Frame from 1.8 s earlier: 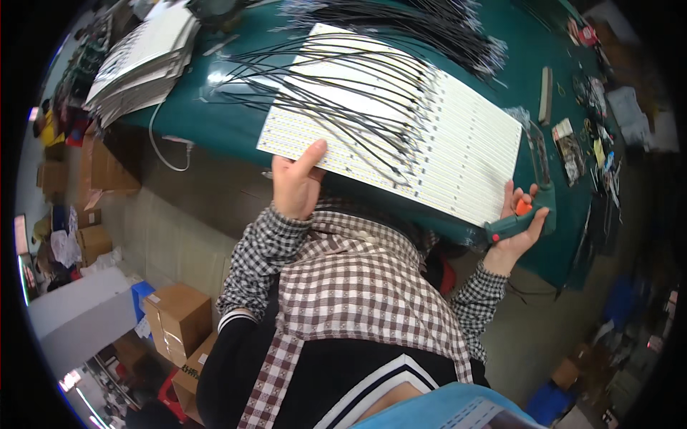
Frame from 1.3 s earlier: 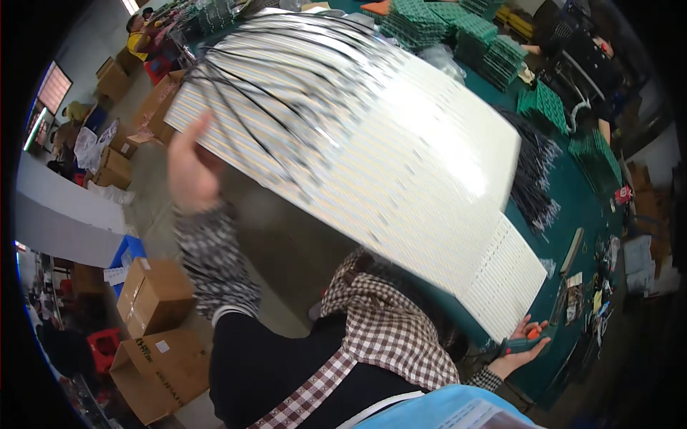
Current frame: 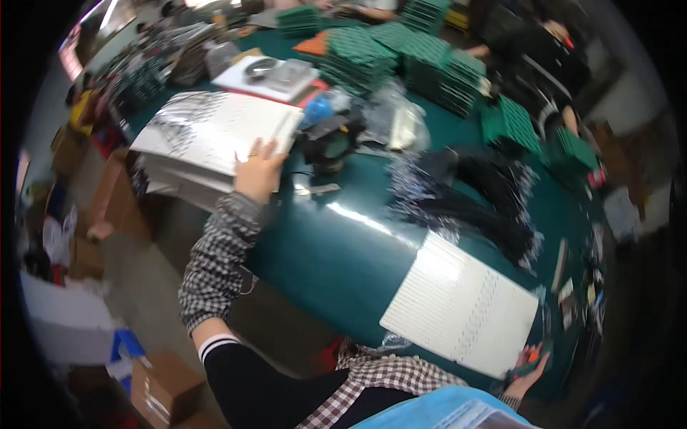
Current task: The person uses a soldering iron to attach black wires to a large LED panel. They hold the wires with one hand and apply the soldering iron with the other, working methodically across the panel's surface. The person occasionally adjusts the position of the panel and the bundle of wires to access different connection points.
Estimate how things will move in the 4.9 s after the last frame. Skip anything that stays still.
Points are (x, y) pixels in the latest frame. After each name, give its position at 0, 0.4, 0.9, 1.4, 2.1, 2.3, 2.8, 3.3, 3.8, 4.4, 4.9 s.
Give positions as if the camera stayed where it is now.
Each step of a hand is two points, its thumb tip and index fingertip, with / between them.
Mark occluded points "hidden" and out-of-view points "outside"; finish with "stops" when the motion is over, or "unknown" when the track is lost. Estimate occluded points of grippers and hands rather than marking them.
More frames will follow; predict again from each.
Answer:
white LED panel with attached black wires: (220, 131) (200, 128) stops
small bunch of black wires: hidden hidden hidden hidden (507, 220) (513, 201) (508, 204) (526, 188) (544, 191) (518, 249) (468, 307)
left hand: (276, 167)/(282, 156) (246, 166)/(257, 146) (484, 217)/(486, 201) (489, 222)/(491, 208) (505, 223)/(512, 212) (514, 212)/(514, 199) (511, 213)/(507, 201) (527, 203)/(524, 192) (529, 190)/(543, 184) (501, 246)/(510, 243) (472, 317)/(479, 312)
right hand: (548, 352)/(539, 342) (547, 351)/(539, 339) (542, 360)/(533, 345) (542, 365)/(533, 348) (541, 364)/(534, 348) (544, 361)/(536, 345) (545, 361)/(536, 345) (544, 363)/(536, 346) (546, 362)/(538, 346) stops

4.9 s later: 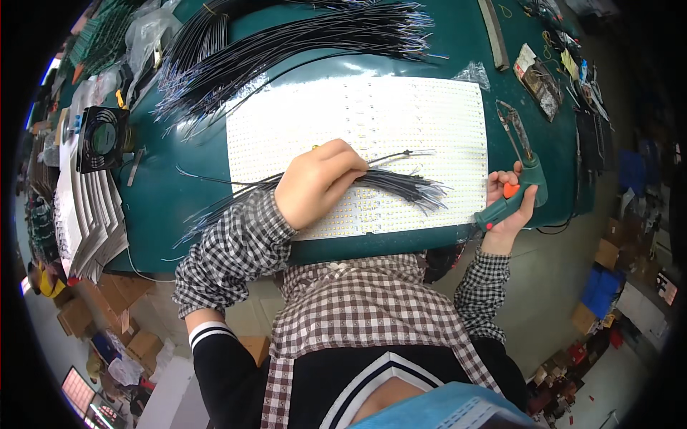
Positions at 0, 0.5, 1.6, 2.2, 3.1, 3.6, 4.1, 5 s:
green soldering gun: (531, 169) (555, 156) (502, 134) (492, 143) (479, 153) (470, 159) (468, 159) (484, 147)
single black wire: (306, 169) (248, 140) (254, 121) (259, 117) stops
left hand: (357, 175)/(363, 164) (326, 126)/(328, 107) (351, 100)/(347, 95) (357, 101)/(353, 96) (355, 103)/(353, 100) (355, 103)/(352, 99) (356, 104)/(352, 100) (356, 109)/(359, 100)
right hand: (537, 188)/(516, 162) (559, 185)/(539, 152) (503, 159)/(489, 141) (491, 169)/(480, 152) (470, 183)/(466, 168) (454, 196)/(458, 177) (452, 198)/(457, 178) (474, 175)/(472, 162)

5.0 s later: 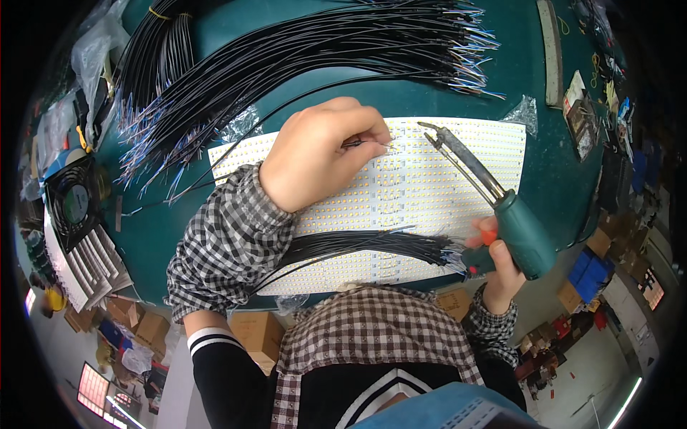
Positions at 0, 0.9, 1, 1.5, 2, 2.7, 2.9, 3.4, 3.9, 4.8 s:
green soldering gun: (509, 206) (508, 208) (509, 209) (503, 211) (492, 211) (487, 210) (495, 213) (519, 222) (521, 223) (497, 221)
single black wire: hidden hidden hidden hidden hidden hidden hidden hidden (334, 219) (305, 173)
left hand: (373, 146)/(378, 136) (380, 137)/(378, 131) (382, 136)/(380, 129) (381, 137)/(378, 134) (381, 137)/(377, 133) (384, 141)/(378, 134) (383, 139)/(378, 134) (389, 167)/(393, 153) (378, 206)/(380, 200) (375, 151)/(373, 146)
right hand: (493, 243)/(492, 212) (491, 246)/(493, 214) (495, 245)/(495, 211) (488, 248)/(488, 215) (469, 249)/(474, 235) (464, 249)/(476, 222) (471, 249)/(480, 222) (503, 256)/(494, 233) (506, 257)/(504, 227) (476, 258)/(482, 229)

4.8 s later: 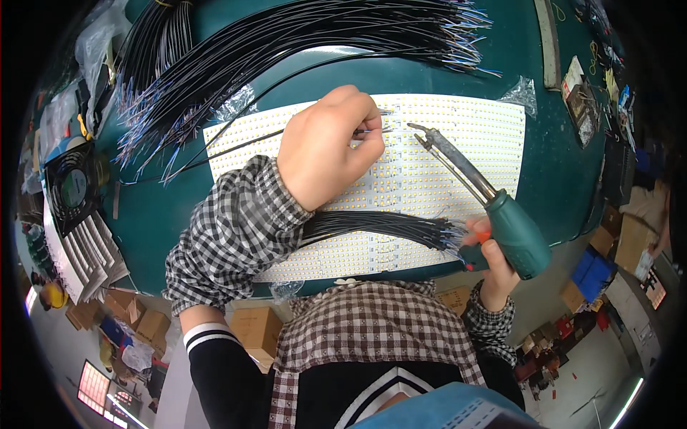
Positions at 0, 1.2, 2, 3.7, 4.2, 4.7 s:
green soldering gun: (500, 205) (484, 204) (499, 204) (492, 206) (516, 204) (523, 207)
single black wire: hidden hidden hidden hidden (343, 213) (303, 185)
left hand: (372, 131)/(370, 126) (374, 136)/(367, 128) (381, 129)/(376, 123) (374, 128)/(371, 123) (386, 220)/(395, 207) (315, 176)/(320, 163)
right hand: (479, 244)/(485, 214) (457, 244)/(481, 201) (475, 243)/(487, 208) (477, 239)/(474, 225) (501, 241)/(492, 225) (507, 243)/(505, 212)

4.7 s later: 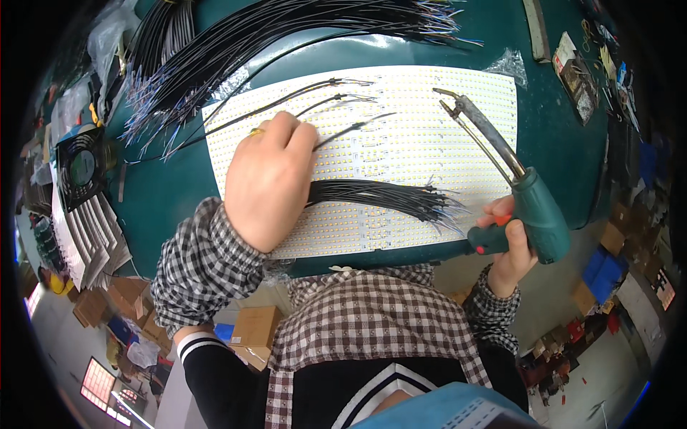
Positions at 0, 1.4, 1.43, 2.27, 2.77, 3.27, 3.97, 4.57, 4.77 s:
green soldering gun: (527, 183) (504, 187) (503, 187) (486, 193) (485, 193) (490, 192) (495, 191) (486, 194) (486, 194)
left hand: (308, 155)/(311, 141) (362, 117)/(359, 112) stops
right hand: (512, 223)/(508, 191) (487, 229)/(489, 196) (485, 230)/(488, 197) (460, 233)/(475, 199) (458, 233)/(478, 192) (463, 232)/(475, 203) (481, 226)/(481, 201) (462, 234)/(480, 194) (459, 234)/(480, 193)

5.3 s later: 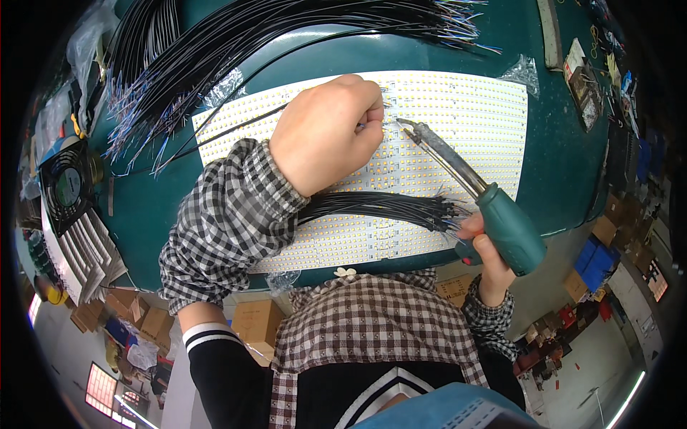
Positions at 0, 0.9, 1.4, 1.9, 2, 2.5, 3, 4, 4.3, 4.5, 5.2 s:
green soldering gun: (492, 198) (499, 189) (509, 182) (534, 184) (535, 183) (539, 184) (533, 189) (495, 206) (488, 206) (485, 205) (478, 203)
small bunch of black wires: (331, 203) (331, 203) (331, 203) (334, 186) (342, 191) (330, 220) stops
single black wire: (295, 157) (313, 174) (255, 126) (246, 139) stops
single black wire: hidden hidden hidden hidden hidden (310, 199) (282, 148) (275, 159) stops
left hand: (373, 123)/(366, 121) (348, 191)/(356, 180) (242, 154)/(257, 128) (335, 184)/(330, 178) (355, 203)/(350, 194) (331, 182)/(332, 179) (380, 140)/(381, 127) (364, 140)/(361, 132) stops
right hand: (476, 232)/(474, 214) (502, 223)/(487, 193) (508, 211)/(494, 186) (529, 215)/(516, 184) (532, 214)/(520, 181) (535, 216)/(526, 183) (526, 222)/(521, 188) (478, 245)/(477, 217) (464, 240)/(476, 209) (458, 241)/(478, 203) (453, 240)/(477, 199)

